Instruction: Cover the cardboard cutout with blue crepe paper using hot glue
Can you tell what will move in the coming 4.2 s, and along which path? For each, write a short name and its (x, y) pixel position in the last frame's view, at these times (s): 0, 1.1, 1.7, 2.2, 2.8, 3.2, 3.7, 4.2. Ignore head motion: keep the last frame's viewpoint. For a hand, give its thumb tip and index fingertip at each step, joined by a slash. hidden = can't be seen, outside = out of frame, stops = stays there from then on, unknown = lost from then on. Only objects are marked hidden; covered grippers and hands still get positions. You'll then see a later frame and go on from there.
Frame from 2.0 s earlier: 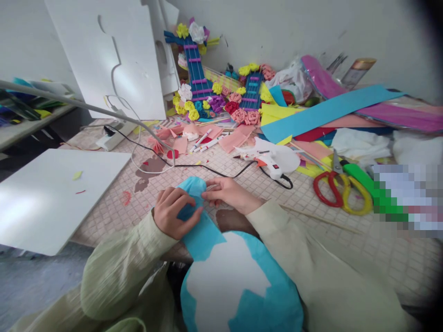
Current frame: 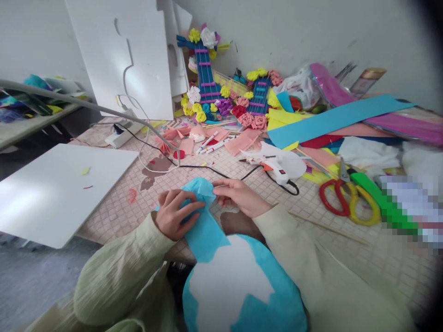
blue paper-covered cardboard cutout: (219, 258) (219, 260) (219, 262) (215, 267) (214, 244) (209, 223) (210, 216) (218, 213)
left hand: (196, 211)/(204, 206) (187, 202)/(188, 188) (185, 200)/(186, 189) (186, 201)/(191, 192) (204, 170)/(209, 161) (226, 153)/(228, 145) (201, 168)/(198, 162) unknown
right hand: (213, 192)/(209, 188) (205, 209)/(207, 210) (203, 209)/(206, 211) (202, 218)/(203, 217) (218, 192)/(220, 194) (232, 173)/(231, 178) (235, 170)/(233, 175) (238, 166)/(238, 171)

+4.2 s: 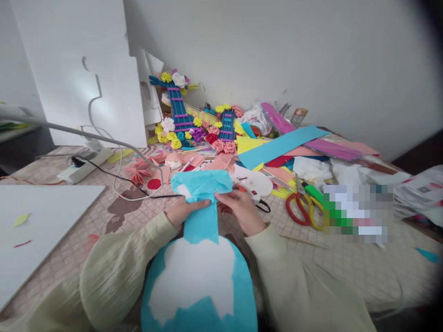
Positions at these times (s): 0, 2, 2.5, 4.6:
blue paper-covered cardboard cutout: (201, 247) (197, 252) (195, 253) (181, 251)
right hand: (216, 195)/(216, 199) (209, 204)/(218, 213) (210, 201)/(214, 206) (210, 200)/(212, 207)

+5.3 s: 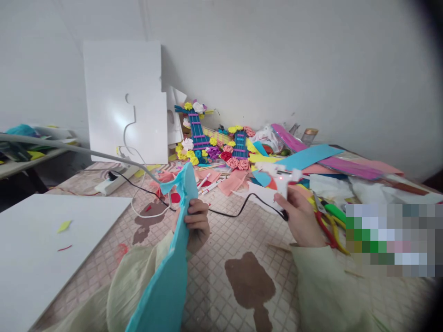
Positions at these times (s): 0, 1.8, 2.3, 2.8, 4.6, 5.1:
blue paper-covered cardboard cutout: (173, 263) (188, 257) (189, 257) (190, 256) hidden hidden
white hot glue gun: (280, 178) (251, 220) (252, 220) (253, 219) (253, 232) (254, 229)
left hand: (200, 201)/(193, 205) (201, 203)/(207, 213) unknown
right hand: (275, 193)/(274, 187) (240, 227)/(246, 230) (242, 226)/(250, 231) (243, 226)/(251, 231) (244, 230)/(251, 234) (245, 233)/(248, 231)

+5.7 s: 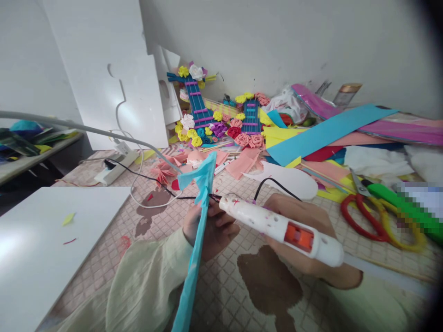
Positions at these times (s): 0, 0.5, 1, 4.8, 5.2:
blue paper-covered cardboard cutout: (195, 263) (188, 256) (192, 259) (220, 283) (222, 283)
white hot glue gun: (280, 229) (314, 179) (266, 181) (263, 184) (263, 184)
thin wooden stick: (389, 268) (389, 268) (389, 268) (252, 204) (249, 206)
left hand: (208, 197)/(211, 210) (201, 196)/(202, 198) (192, 197)/(196, 194) (218, 204)/(221, 218) unknown
right hand: (266, 227)/(273, 230) (290, 178)/(289, 188) (260, 186)/(262, 192) (251, 204)/(260, 206) (252, 207)/(261, 209)

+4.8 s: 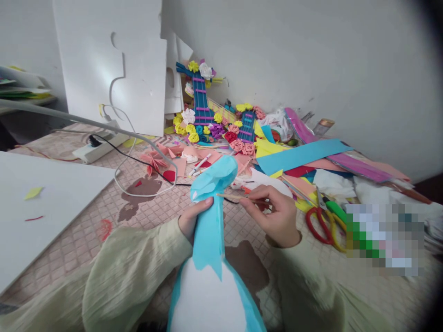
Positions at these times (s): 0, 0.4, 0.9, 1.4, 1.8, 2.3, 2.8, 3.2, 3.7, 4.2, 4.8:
blue paper-covered cardboard cutout: (209, 266) (210, 265) (212, 265) (214, 265) (221, 263) (221, 264) (223, 255) (228, 239) (228, 251) (225, 256) (204, 259)
thin wooden stick: (248, 200) (246, 201) (250, 194) (251, 194) (252, 193) (255, 196) (276, 187) (333, 241) (441, 320) stops
right hand: (243, 202)/(251, 204) (244, 204)/(252, 206) (246, 198)/(249, 204) (246, 198)/(253, 203) (245, 196)/(252, 203) (247, 199)/(253, 205) (270, 188)/(270, 191) (313, 229)/(312, 229) (243, 197)/(246, 193) (241, 199)/(250, 197) (246, 197)/(238, 194)

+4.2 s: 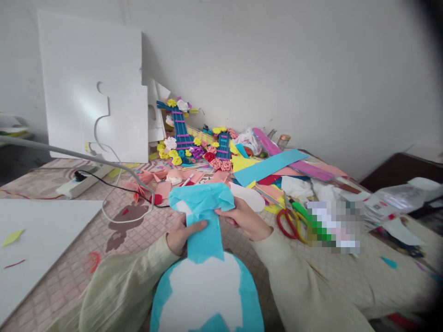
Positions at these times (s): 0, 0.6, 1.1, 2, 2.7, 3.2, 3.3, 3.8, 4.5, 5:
blue paper-covered cardboard cutout: (206, 262) (186, 266) (182, 269) (175, 272) (178, 273) (189, 272) (189, 272) (185, 274) (172, 273) (233, 223)
left hand: (210, 222)/(207, 212) (201, 218)/(202, 221) (201, 222)/(203, 222) (202, 224)/(207, 232) (198, 224)/(206, 228) (203, 222)/(202, 234) (203, 222)/(202, 233) (200, 225)/(202, 233) (202, 235)/(213, 240) unknown
right hand: (214, 212)/(222, 209) (214, 210)/(211, 208) (209, 211)/(211, 217) (210, 212)/(210, 219) (210, 213)/(211, 220) (208, 211)/(216, 219) (207, 212)/(219, 218) (208, 217)/(217, 217) (224, 218)/(235, 181) (317, 186)/(305, 177)

